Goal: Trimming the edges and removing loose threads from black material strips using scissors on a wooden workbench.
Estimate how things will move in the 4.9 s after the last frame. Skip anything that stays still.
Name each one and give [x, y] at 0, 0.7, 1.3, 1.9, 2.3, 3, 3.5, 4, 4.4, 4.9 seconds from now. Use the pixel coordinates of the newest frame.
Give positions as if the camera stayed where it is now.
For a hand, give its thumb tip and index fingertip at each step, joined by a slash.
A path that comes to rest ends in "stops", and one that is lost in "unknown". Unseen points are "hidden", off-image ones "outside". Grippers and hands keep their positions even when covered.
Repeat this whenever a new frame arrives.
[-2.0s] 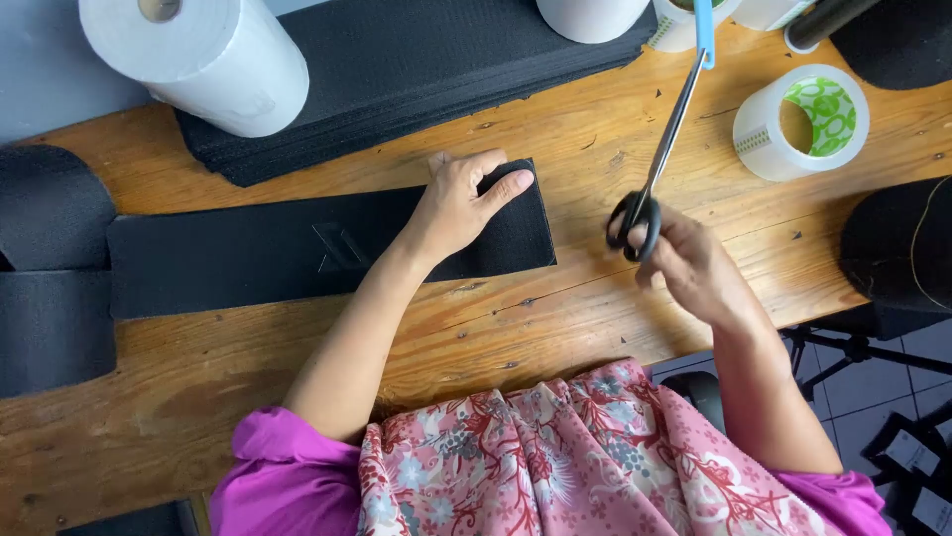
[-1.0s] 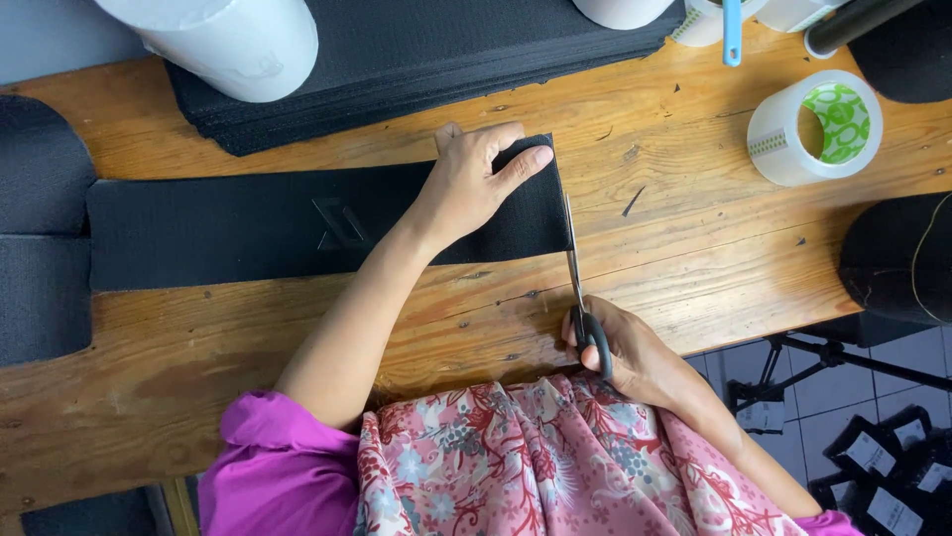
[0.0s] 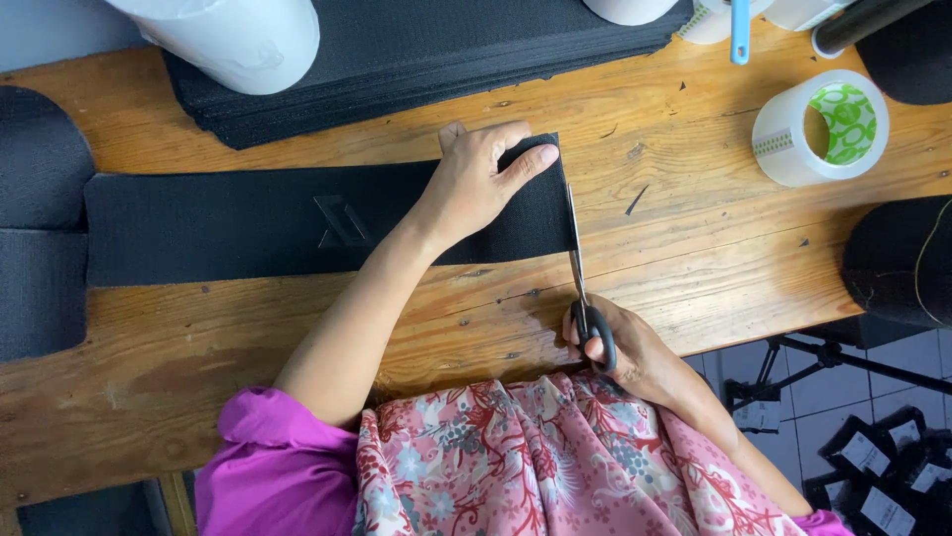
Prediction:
right hand: [582, 346]/[571, 338] [579, 342]/[571, 340] [573, 329]/[572, 344] [581, 332]/[573, 338] [577, 334]/[573, 341] [587, 331]/[569, 336] [589, 327]/[572, 339] [589, 323]/[565, 338] [597, 331]/[562, 342] [595, 332]/[563, 341]

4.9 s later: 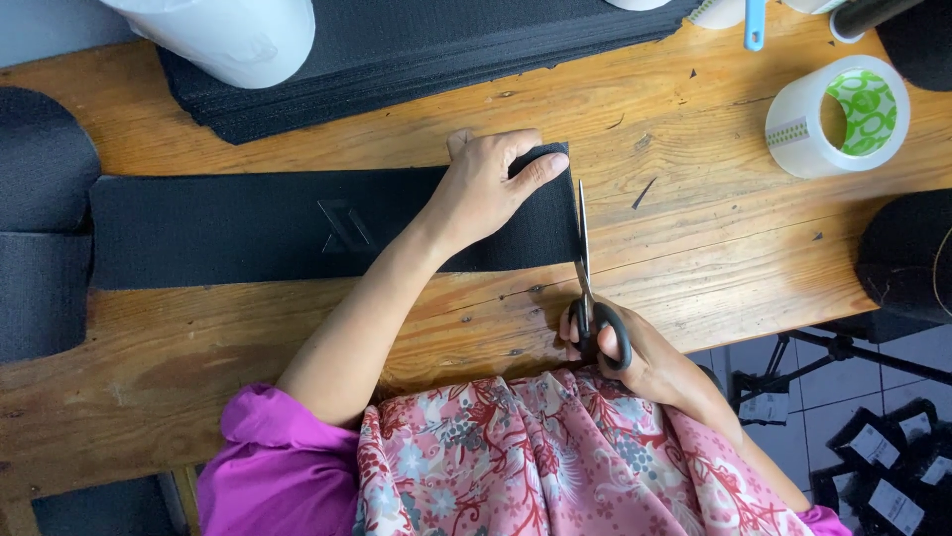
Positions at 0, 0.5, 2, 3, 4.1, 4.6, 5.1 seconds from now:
black-handled scissors: [585, 280] [584, 278] [582, 272] [586, 263] [583, 254] stops
right hand: [598, 332]/[566, 339] [592, 327]/[569, 337] [580, 327]/[579, 337] [587, 310]/[579, 330] [581, 297]/[576, 316] [580, 294]/[572, 312] [588, 295]/[578, 310]

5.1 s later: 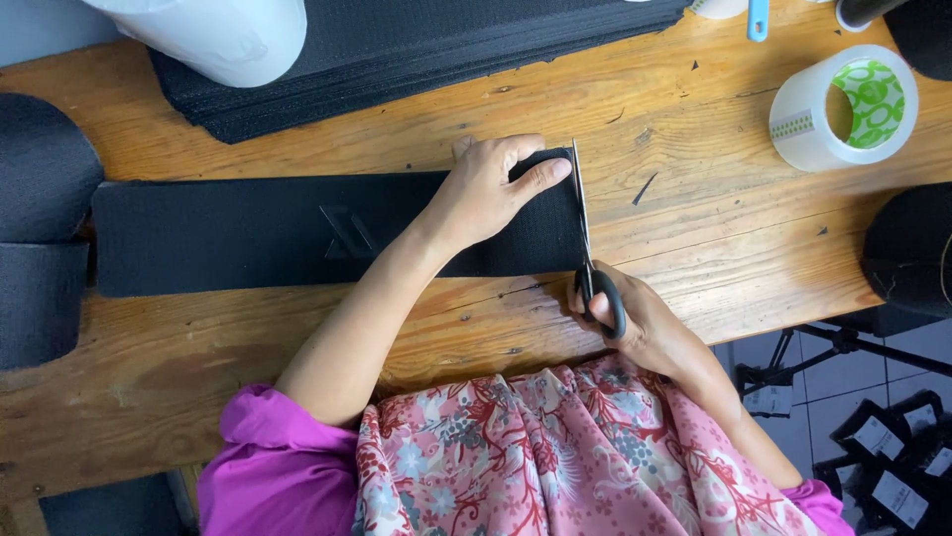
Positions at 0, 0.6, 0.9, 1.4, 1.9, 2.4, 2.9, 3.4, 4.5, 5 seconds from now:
black-handled scissors: [586, 246] [587, 246] [586, 247] [584, 243] [604, 248] [589, 260] [586, 254] [584, 248] [586, 245] [627, 203]
left hand: [573, 155]/[532, 187] [574, 160]/[534, 188] [571, 155]/[530, 187] [570, 162]/[530, 193] [568, 163]/[526, 194] [567, 153]/[526, 182] [568, 150]/[521, 182] [567, 150]/[521, 181] [567, 154]/[520, 185] [560, 154]/[511, 179]
right hand: [587, 294]/[578, 308] [577, 295]/[575, 308] [579, 297]/[577, 313] [580, 294]/[582, 308] [606, 297]/[583, 307] [599, 306]/[572, 317] [596, 309]/[574, 314] [590, 301]/[574, 311] [585, 294]/[574, 309] [606, 260]/[606, 267]

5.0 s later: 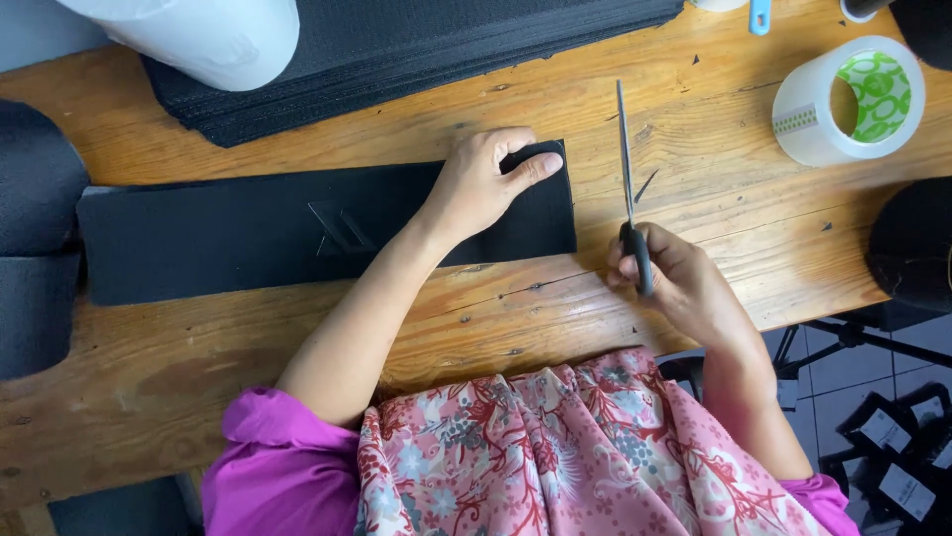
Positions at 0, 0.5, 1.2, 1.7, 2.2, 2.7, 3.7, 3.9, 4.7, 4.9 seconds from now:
black-handled scissors: [629, 201] [637, 164] [647, 140] [647, 140] [647, 140] [647, 140] [647, 140] [652, 138] [697, 141] [639, 209]
left hand: [561, 152]/[510, 178] [554, 139]/[499, 161] [556, 132]/[511, 160] [557, 131]/[517, 157] [558, 132]/[512, 161] [563, 141]/[517, 166] [551, 139]/[519, 157] stops
right hand: [608, 259]/[608, 265] [655, 205]/[681, 186] [546, 207]/[567, 217] [545, 201]/[561, 225] [615, 166]/[614, 155] [554, 180]/[567, 180] [558, 172]/[570, 195] [631, 159]/[635, 141] [674, 196]/[663, 198] [630, 257]/[619, 264]

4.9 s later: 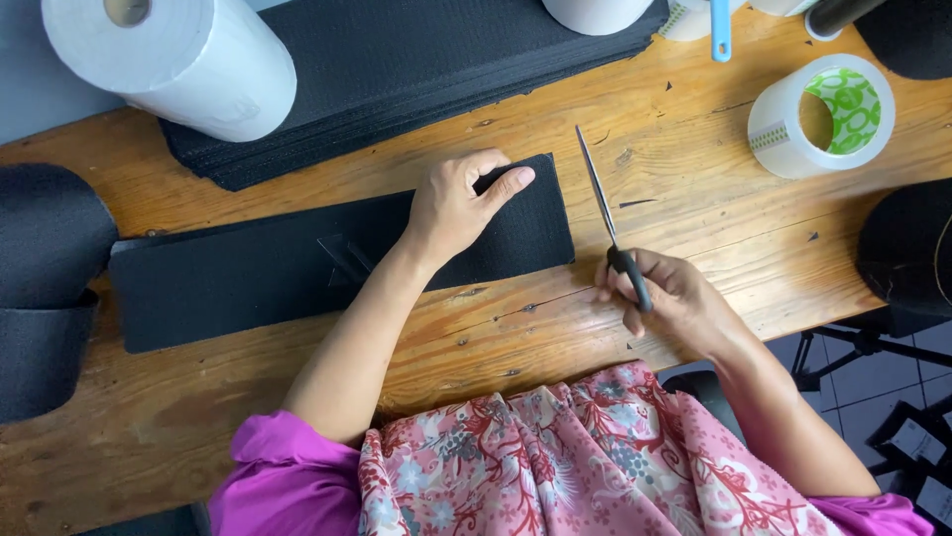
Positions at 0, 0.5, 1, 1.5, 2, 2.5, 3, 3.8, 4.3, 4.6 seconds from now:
black-handled scissors: [611, 231] [582, 249] [574, 243] [575, 241] [576, 242] [575, 243] [577, 244] [573, 238] [574, 230] [578, 223]
left hand: [534, 165]/[506, 190] [535, 161]/[505, 195] [534, 164]/[505, 197] [535, 166]/[505, 196] [533, 162]/[507, 196] [534, 164]/[505, 198] [535, 164]/[503, 199] [537, 163]/[506, 200] [540, 171]/[511, 206] [543, 172]/[517, 207]
right hand: [615, 275]/[607, 282] [600, 295]/[583, 311] [596, 291]/[581, 307] [593, 290]/[579, 302] [591, 291]/[580, 303] [586, 295]/[577, 306] [581, 286]/[576, 303] [581, 277]/[573, 303] [583, 270]/[575, 301] [590, 264]/[582, 288]

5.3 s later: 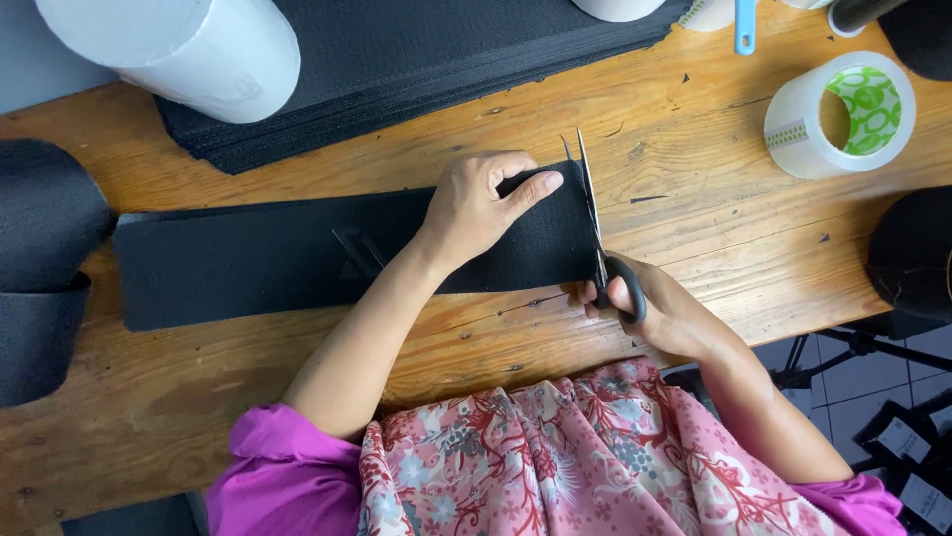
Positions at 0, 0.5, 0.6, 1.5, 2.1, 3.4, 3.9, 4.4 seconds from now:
black-handled scissors: [597, 234] [593, 230] [592, 229] [591, 231] [591, 233] [635, 214] [620, 249] [603, 234]
left hand: [561, 171]/[530, 202] [560, 168]/[530, 201] [557, 169]/[528, 202] [556, 166]/[527, 199] [552, 168]/[526, 202] [561, 174]/[535, 203] [568, 193]/[536, 220] [563, 192]/[537, 219]
right hand: [606, 275]/[583, 295] [602, 271]/[585, 294] [600, 274]/[587, 294] [588, 271]/[586, 292] [579, 275]/[582, 297] [619, 264]/[613, 276] [628, 298]/[619, 304] [611, 294]/[599, 299]

